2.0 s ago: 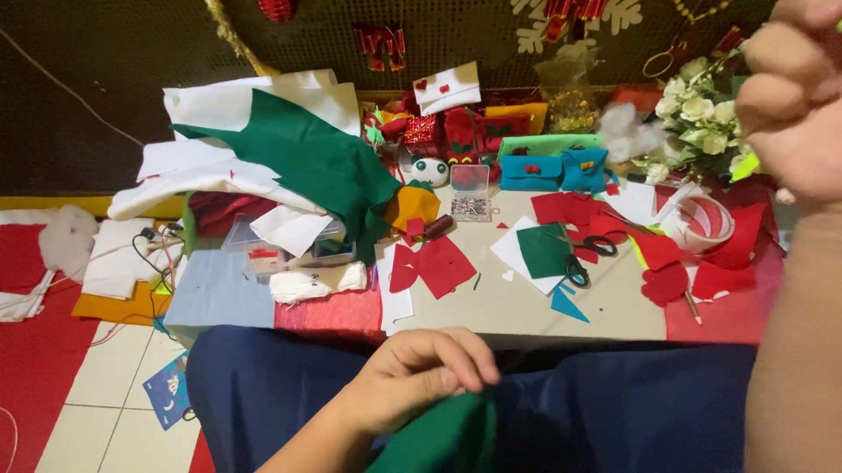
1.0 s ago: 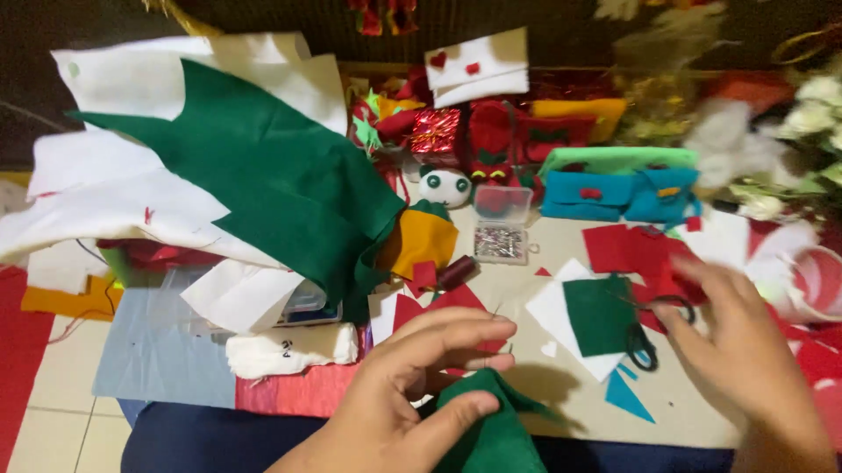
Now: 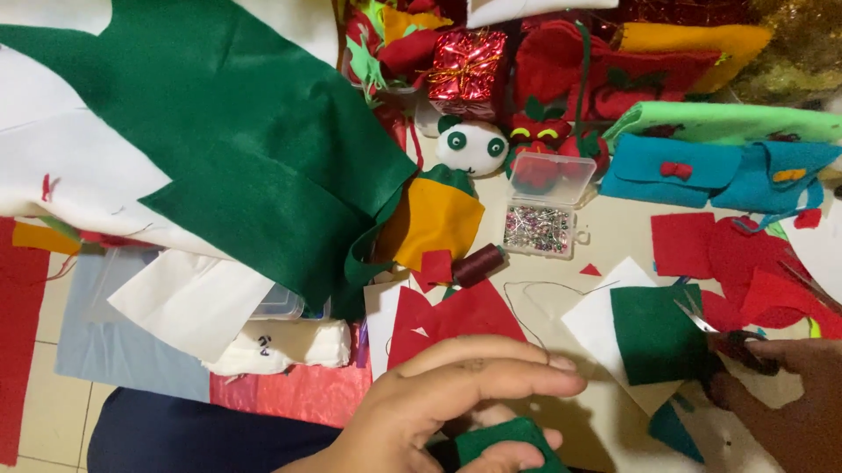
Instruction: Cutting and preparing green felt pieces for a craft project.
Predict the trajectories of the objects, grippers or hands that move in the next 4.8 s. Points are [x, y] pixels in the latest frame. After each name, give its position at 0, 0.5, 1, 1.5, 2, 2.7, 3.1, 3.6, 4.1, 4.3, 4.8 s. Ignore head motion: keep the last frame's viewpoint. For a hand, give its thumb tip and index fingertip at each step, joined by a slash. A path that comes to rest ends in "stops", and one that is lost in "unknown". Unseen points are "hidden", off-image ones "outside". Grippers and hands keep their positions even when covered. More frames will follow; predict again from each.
black-handled scissors: [721, 344] [680, 400] outside outside outside [715, 323] stops
long folded green felt piece: [503, 447] outside outside outside outside outside outside [492, 426] [456, 349] stops
sewing needle with dark thread: hidden hidden hidden hidden hidden hidden hidden [574, 376] [566, 404] [565, 406] [581, 407]
left hand: [529, 455]/[559, 390] outside/[553, 423] outside/[569, 450] outside/[573, 458] outside/[575, 460] outside/[604, 448] outside/[586, 469] [510, 381]/[524, 333] [535, 431]/[538, 420] [493, 427]/[537, 376] [545, 462]/[554, 455]

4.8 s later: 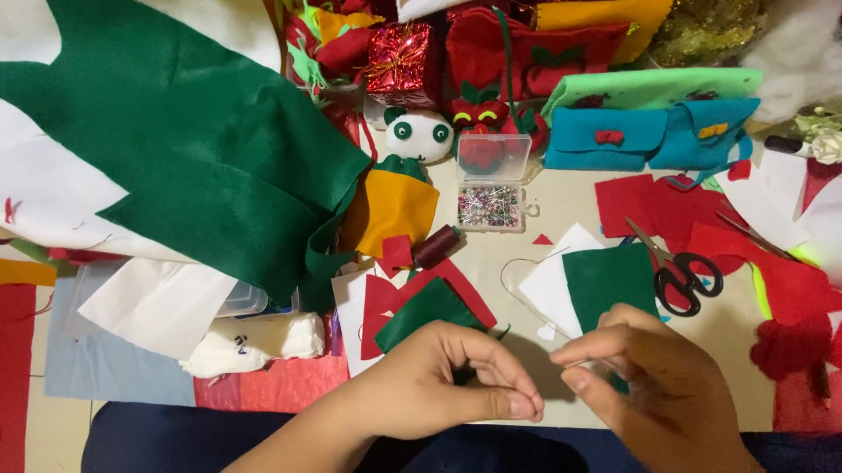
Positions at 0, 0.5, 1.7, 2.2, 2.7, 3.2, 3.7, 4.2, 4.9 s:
sewing needle with dark thread: [558, 363] [549, 375] [537, 370] [524, 364] [521, 361] [515, 357] [525, 357] [551, 357] [760, 284]
left hand: [520, 412]/[529, 405] [503, 364]/[516, 353] [507, 361]/[523, 367] [515, 360]/[526, 345] [507, 352]/[517, 344] [511, 352]/[488, 369] [509, 368]/[478, 380] [499, 341]/[481, 333] [430, 365]/[457, 341]
right hand: [576, 390]/[561, 373] [576, 393]/[566, 387] [553, 385]/[548, 379] [529, 392]/[524, 387] [531, 391]/[524, 379] [540, 377]/[534, 366] [546, 374]/[534, 367] [585, 386]/[576, 374] [841, 291]/[827, 271]

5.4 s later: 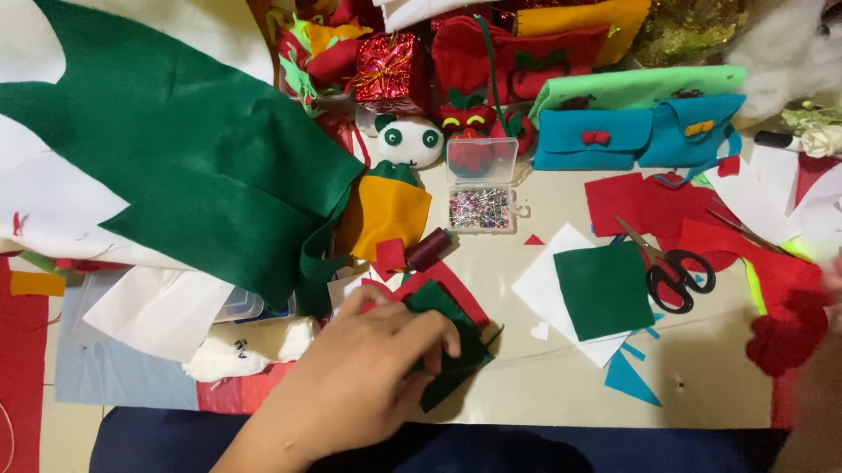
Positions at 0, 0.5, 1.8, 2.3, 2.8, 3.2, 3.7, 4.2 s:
long folded green felt piece: [450, 344] [455, 342] [515, 325] [531, 344] [486, 294] [493, 302] [517, 344] [511, 370]
left hand: [419, 382]/[447, 353] [420, 348]/[417, 308] [491, 399]/[494, 288] [496, 413]/[517, 313] [475, 365]/[467, 284] [464, 337]/[445, 257] [473, 338]/[476, 255] [488, 349]/[506, 282]

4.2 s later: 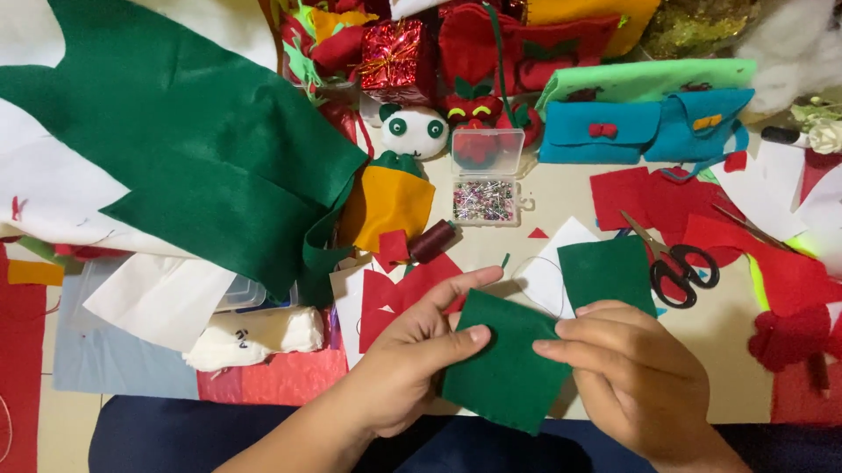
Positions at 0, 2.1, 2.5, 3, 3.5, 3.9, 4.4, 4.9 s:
long folded green felt piece: [507, 360] [411, 218] [406, 219] [459, 298] [506, 305] [474, 266] [474, 266] [487, 284]
small green felt square: [606, 273] [606, 273] [604, 280] [656, 261] [648, 283] [527, 321] [550, 344] [540, 311]
left hand: [483, 339]/[503, 272] [413, 392]/[425, 304] [383, 241]/[348, 166] [427, 285]/[424, 258] [484, 303]/[466, 289] [433, 272]/[402, 251] [410, 295]/[381, 267] [540, 410]/[527, 333]
right hand: [570, 346]/[550, 341] [750, 295]/[760, 259] [630, 264]/[620, 225] [719, 275]/[709, 265] [704, 292]/[690, 285] [568, 334]/[571, 334] [573, 358]/[580, 356] [551, 327]/[553, 314]

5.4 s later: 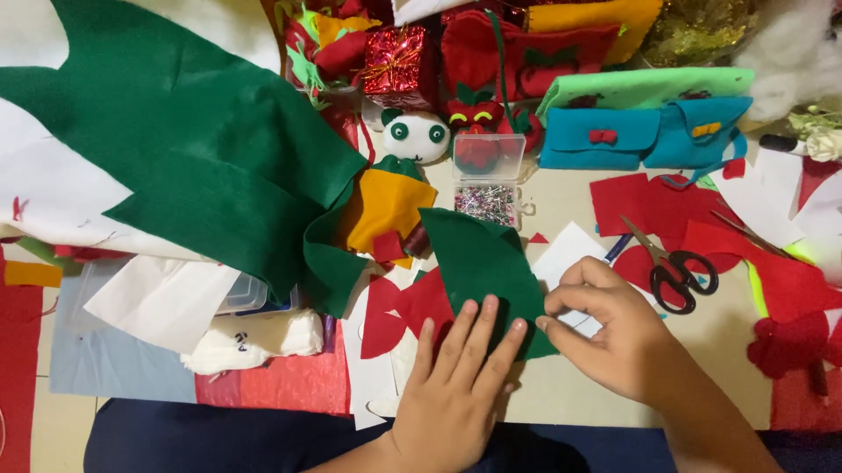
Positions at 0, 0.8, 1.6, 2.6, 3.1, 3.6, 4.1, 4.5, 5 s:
long folded green felt piece: [484, 282] [495, 291] [496, 292] [493, 300] [482, 289] [481, 286] [482, 286] [475, 284] [483, 290]
small green felt square: [539, 339] hidden hidden [582, 346] [557, 318] hidden hidden hidden hidden
left hand: [515, 380]/[518, 320] [487, 351]/[464, 285] [475, 321]/[446, 277] [433, 295]/[494, 294] [417, 296]/[489, 277] [412, 302]/[488, 276] [468, 348]/[485, 291] [451, 339]/[473, 298] [455, 351]/[476, 327]
right hand: [549, 330]/[545, 320] [606, 348]/[595, 295] [598, 305]/[576, 286] [632, 326]/[641, 316] [557, 371]/[552, 345] [555, 359]/[559, 337] [562, 364]/[563, 337] [572, 388]/[581, 326] [575, 360]/[618, 331]

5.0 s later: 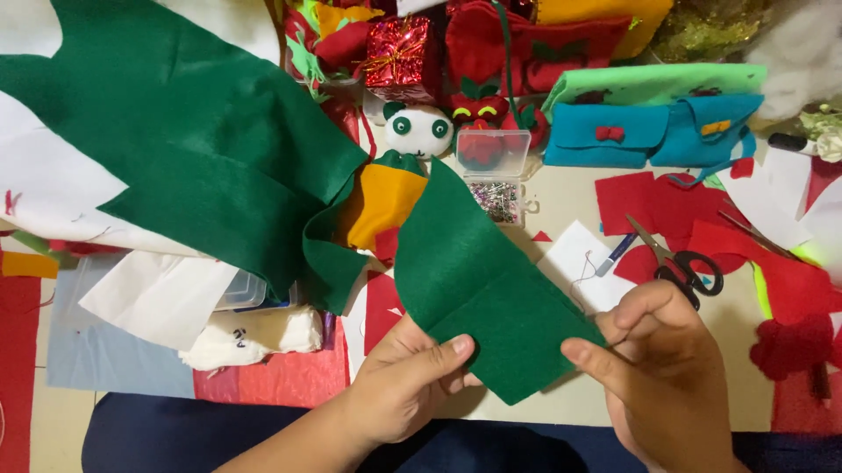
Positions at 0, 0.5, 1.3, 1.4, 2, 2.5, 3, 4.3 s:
long folded green felt piece: [487, 285] [481, 284] [499, 300] [504, 306] [503, 314] [506, 324] [503, 314] [553, 305]
small green felt square: hidden hidden [570, 319] hidden hidden hidden [596, 369] [631, 312]
left hand: [458, 347]/[479, 322] [445, 311]/[490, 301] [438, 303]/[510, 310] [442, 305]/[514, 310] [460, 354]/[504, 312] [473, 395]/[513, 342] [470, 361]/[487, 334] [478, 345]/[420, 281]
right hand: [579, 357]/[623, 329] [555, 358]/[565, 313] [569, 349]/[613, 334] [571, 354]/[621, 336] [567, 353]/[613, 333] [570, 371]/[590, 357] [568, 412]/[622, 326] [618, 354]/[626, 301]

